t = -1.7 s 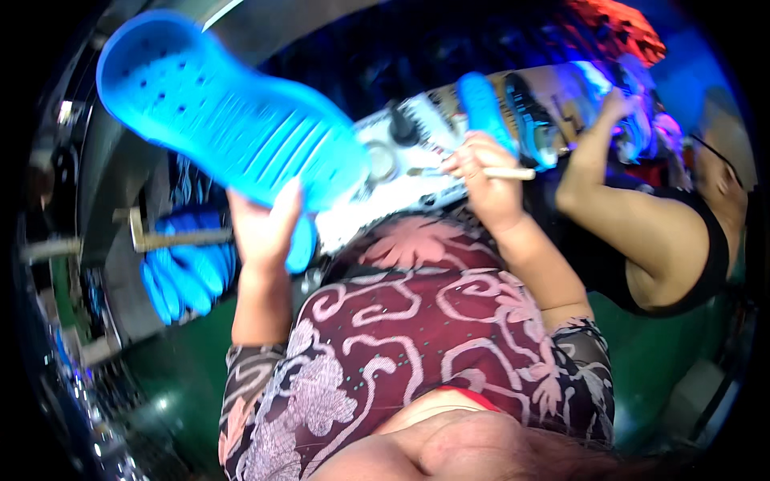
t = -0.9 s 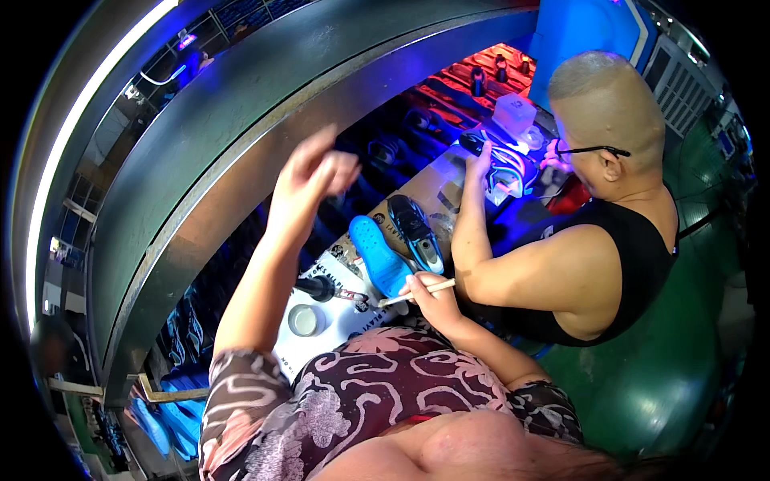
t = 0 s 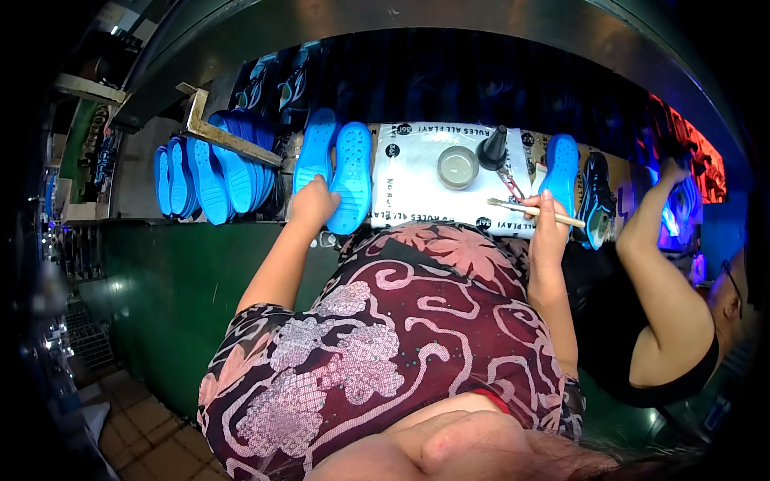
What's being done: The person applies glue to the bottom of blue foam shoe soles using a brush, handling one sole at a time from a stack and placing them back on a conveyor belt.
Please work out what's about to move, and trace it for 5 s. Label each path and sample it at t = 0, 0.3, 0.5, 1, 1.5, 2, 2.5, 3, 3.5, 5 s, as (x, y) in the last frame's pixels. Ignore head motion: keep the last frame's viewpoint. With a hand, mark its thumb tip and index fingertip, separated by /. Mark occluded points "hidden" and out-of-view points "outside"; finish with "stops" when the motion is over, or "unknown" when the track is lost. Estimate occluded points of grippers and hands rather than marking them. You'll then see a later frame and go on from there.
wooden-handled glue brush: (535, 212) (537, 210) (542, 204) (511, 217) (514, 213) (517, 221) (516, 219) (569, 242) (569, 260) (521, 196)
blue foam shoe sole: (350, 178) (369, 175) (381, 137) (431, 111) (422, 116) (425, 123) (422, 128) (434, 53) hidden hidden
left hand: (330, 197)/(321, 186) (352, 197)/(356, 196) (396, 187)/(385, 161) (439, 180)/(424, 139) (433, 182)/(422, 142) (441, 184)/(441, 156) (443, 187)/(444, 154) (409, 137)/(388, 73) unknown
right hand: (546, 193)/(528, 203) (547, 189)/(527, 200) (552, 183)/(530, 193) (500, 196)/(497, 207) (502, 194)/(503, 203) (503, 205)/(504, 214) (505, 202)/(501, 212) (571, 217)/(547, 224) (580, 244)/(562, 247) (527, 172)/(508, 187)

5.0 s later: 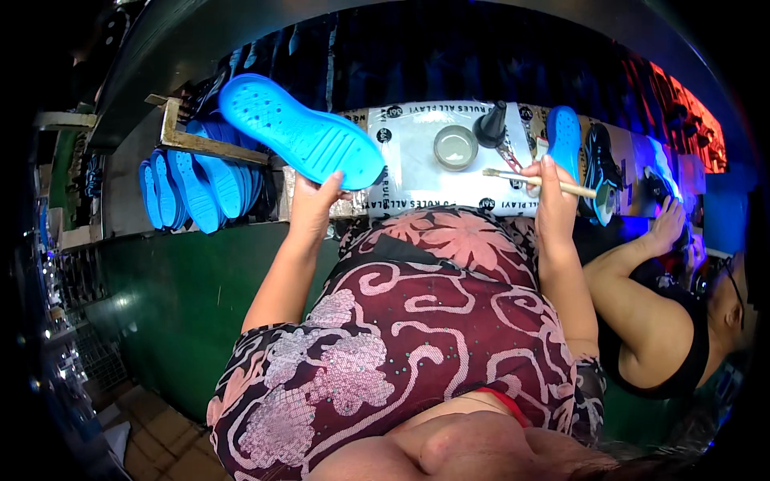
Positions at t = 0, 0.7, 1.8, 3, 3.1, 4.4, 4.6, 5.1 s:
wooden-handled glue brush: (539, 182) (520, 196) (516, 205) (582, 231) (585, 235) (414, 127) hidden hidden
blue foam shoe sole: (303, 132) (375, 85) (378, 102) (565, 143) (601, 152) hidden hidden hidden
blue foam shoe sole: hidden hidden hidden hidden hidden (229, 166) (229, 166) (245, 158)
blue foam shoe sole: hidden hidden hidden hidden hidden (192, 190) (192, 190) (207, 182)
left hand: (340, 172)/(326, 152) (421, 166)/(402, 132) (429, 173)/(427, 148) (519, 201)/(536, 145) (553, 197)/(571, 148) (225, 205)/(215, 195) (187, 196)/(174, 199) (182, 189)/(208, 177)
right hand: (545, 158)/(525, 172) (510, 175)/(503, 187) (497, 192)/(498, 197) (586, 212)/(567, 221) (588, 216)/(570, 223) (386, 108)/(365, 113) (291, 152)/(284, 146) (255, 198)/(271, 174)

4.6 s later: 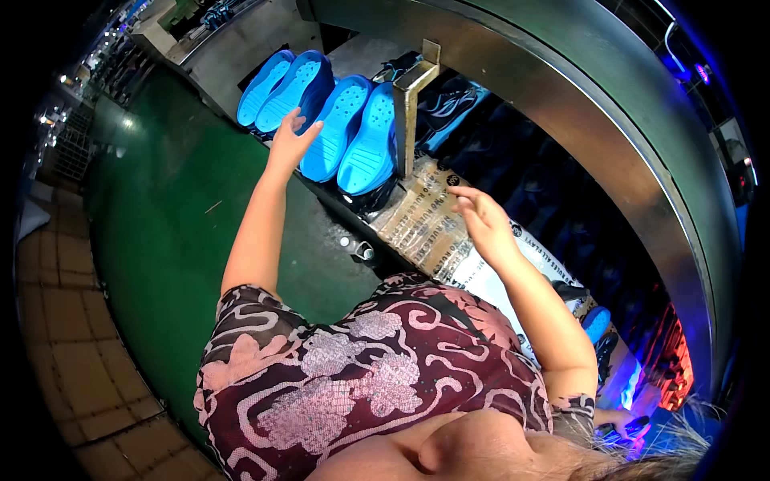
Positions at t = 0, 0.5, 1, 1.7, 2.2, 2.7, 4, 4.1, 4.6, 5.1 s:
double stack of blue soles: (355, 136) (360, 141) (350, 162) (412, 239) (441, 207) (450, 213) stops
blue foam shoe sole: (372, 141) (382, 146) (376, 161) (437, 235) (462, 217) (466, 227) (553, 237) (554, 240) (549, 242) (547, 237)
blue foam shoe sole: (333, 129) (340, 130) (327, 160) (389, 235) (427, 185) stops
left hand: (322, 125)/(302, 112) (308, 110)/(330, 122) (313, 148)/(329, 154) (358, 230)/(379, 232) (375, 164)/(383, 171) (417, 226)/(416, 209) (537, 295)/(545, 261) (537, 298)/(547, 265) (529, 298)/(545, 275) (527, 299)/(544, 275)
right hand: (465, 204)/(458, 191) (377, 189)/(394, 180) (374, 200)/(395, 183) (443, 277)/(451, 258) (452, 273)/(472, 262) (501, 268)/(502, 248) (572, 356)/(566, 352) (570, 354)/(565, 350) (565, 348)/(563, 351) (555, 348)/(555, 349)

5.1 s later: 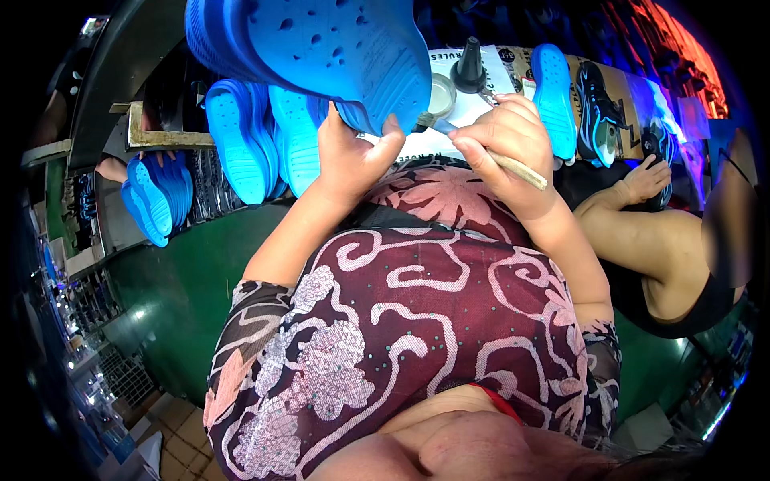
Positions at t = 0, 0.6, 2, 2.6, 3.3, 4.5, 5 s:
wooden-handled glue brush: (484, 150) (495, 151) (603, 203) (582, 184) (519, 113) (493, 125) (489, 130)
blue foam shoe sole: (334, 54) (315, 81) (706, 97) hidden hidden hidden hidden
blue foam shoe sole: (237, 141) (237, 141) hidden hidden (236, 150) (351, 52) (357, 57)
left hand: (390, 122)/(370, 85) (399, 123)/(387, 94) (712, 111)/(706, 95) (497, 14)/(516, 4) (223, 188)/(224, 181) (380, 114)/(356, 82) (385, 119)/(363, 83)
right hand: (463, 140)/(471, 140) (466, 141)/(477, 143) (600, 180)/(588, 189) (586, 167)/(570, 173) (505, 91)/(496, 102) (485, 101)/(471, 114) (468, 109)/(469, 121)

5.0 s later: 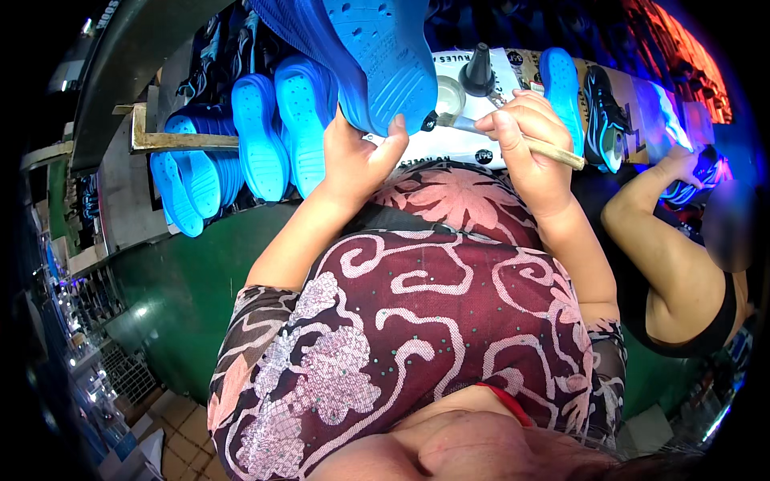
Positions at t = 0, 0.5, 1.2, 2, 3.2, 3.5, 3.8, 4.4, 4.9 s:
wooden-handled glue brush: (508, 137) (499, 145) (511, 155) (613, 194) (546, 135) (540, 139) (532, 135) (543, 136) (508, 158)
blue foam shoe sole: (373, 58) (379, 64) (377, 67) (653, 119) hidden hidden hidden hidden hidden
blue foam shoe sole: (303, 126) (303, 126) (303, 126) (303, 126) (303, 126) (312, 134) (336, 119) (302, 101) (345, 55)
left hand: (402, 122)/(381, 85) (403, 125)/(378, 83) (411, 125)/(396, 95) (609, 157)/(607, 99) (293, 152)/(280, 137) (285, 150)/(271, 142) (344, 164)/(315, 151) (354, 145)/(326, 120) (398, 126)/(372, 86)
right hand: (488, 116)/(488, 127) (473, 129)/(480, 132) (492, 138)/(494, 145) (605, 168)/(584, 175) (549, 114)/(530, 126) (546, 115)/(528, 130) (540, 111)/(520, 127) (543, 108)/(519, 124) (488, 136)/(486, 148)

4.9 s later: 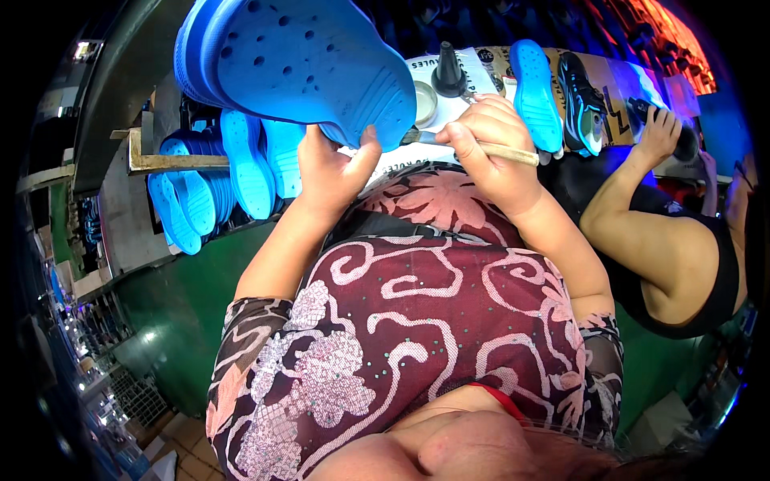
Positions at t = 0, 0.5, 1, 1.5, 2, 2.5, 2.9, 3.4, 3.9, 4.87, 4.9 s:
wooden-handled glue brush: (473, 146) (473, 142) (471, 145) (477, 145) (474, 149) (483, 160) (513, 167) (486, 143) (551, 150) (573, 162) (570, 161)
blue foam shoe sole: (307, 70) (311, 76) (315, 82) (311, 88) (313, 97) (290, 158) (308, 167) (296, 126) (273, 41) hidden hidden
left hand: (371, 130)/(342, 96) (371, 133)/(345, 98) (372, 136)/(351, 104) (374, 139)/(356, 112) (377, 138)/(365, 125) (379, 140)/(370, 121) (373, 143)/(366, 123) (387, 132)/(377, 102) (344, 109)/(311, 64) unknown
right hand: (449, 127)/(452, 140) (447, 124)/(454, 137) (446, 132)/(456, 140) (452, 133)/(458, 136) (453, 136)/(458, 143) (444, 142)/(455, 153) (452, 136)/(457, 146) (468, 121)/(467, 137) (536, 119)/(523, 131) (581, 148)/(567, 158) (578, 146)/(564, 155)

